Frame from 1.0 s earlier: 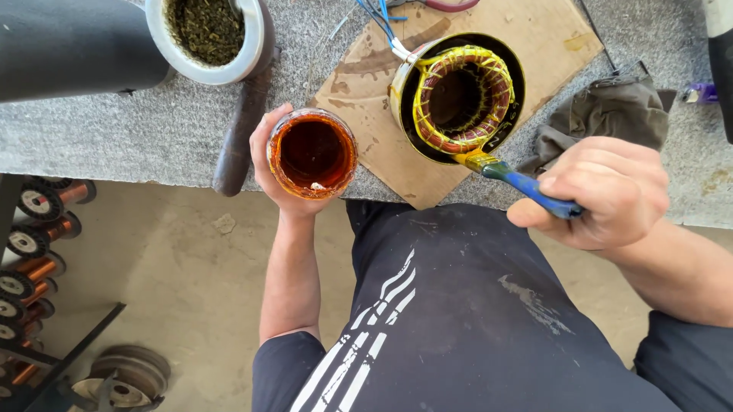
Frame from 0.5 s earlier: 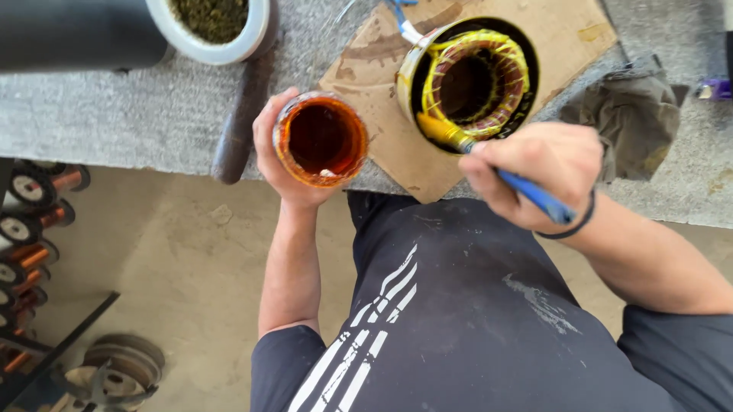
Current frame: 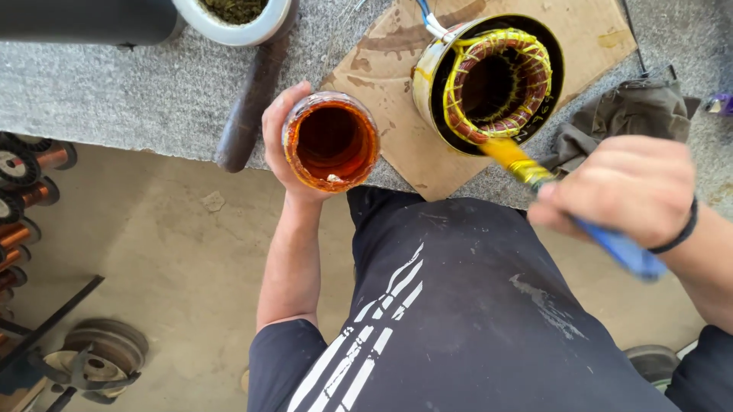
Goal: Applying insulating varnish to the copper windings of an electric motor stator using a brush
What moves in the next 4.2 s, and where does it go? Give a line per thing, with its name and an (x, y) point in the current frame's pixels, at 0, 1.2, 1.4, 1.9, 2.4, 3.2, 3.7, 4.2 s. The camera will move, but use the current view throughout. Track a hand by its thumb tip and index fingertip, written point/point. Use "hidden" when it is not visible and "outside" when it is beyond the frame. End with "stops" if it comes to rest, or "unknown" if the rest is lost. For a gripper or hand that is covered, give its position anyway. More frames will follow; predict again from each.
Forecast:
amber varnish jar: (331, 141) (399, 193) (379, 197) (377, 212) (380, 216) (392, 217) (367, 206) (330, 186)
blue-handled paintbrush: (567, 206) (525, 275) (482, 294) (421, 277) (408, 275) (404, 242) (383, 224) (341, 210)
left hand: (365, 167)/(288, 102) (392, 196)/(368, 159) (399, 198)/(348, 161) (404, 207)/(351, 174) (409, 222)/(357, 180) (412, 223)/(366, 181) (378, 214)/(338, 170) (365, 213)/(281, 160)
right hand: (528, 211)/(545, 192) (503, 278)/(483, 245) (467, 283)/(456, 262) (420, 262)/(415, 246) (425, 304)/(403, 258) (445, 291)/(420, 250) (655, 123)/(661, 108) (602, 142)/(622, 121)

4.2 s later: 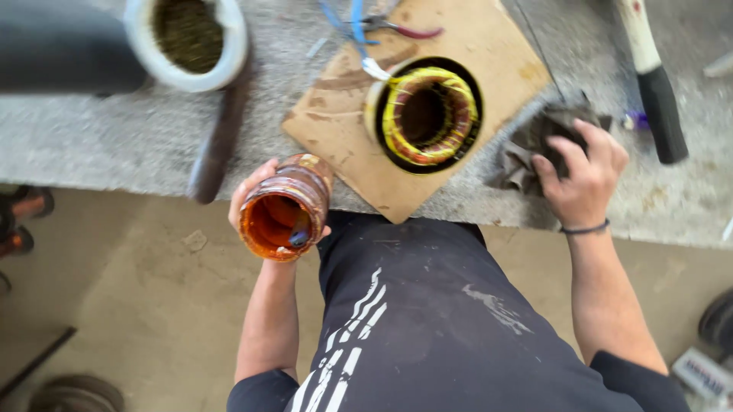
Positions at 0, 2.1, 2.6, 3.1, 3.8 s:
amber varnish jar: (289, 208) outside outside outside outside
blue-handled paintbrush: (299, 229) outside outside hidden hidden
left hand: (328, 233)/(245, 189) outside outside outside (9, 119)/outside

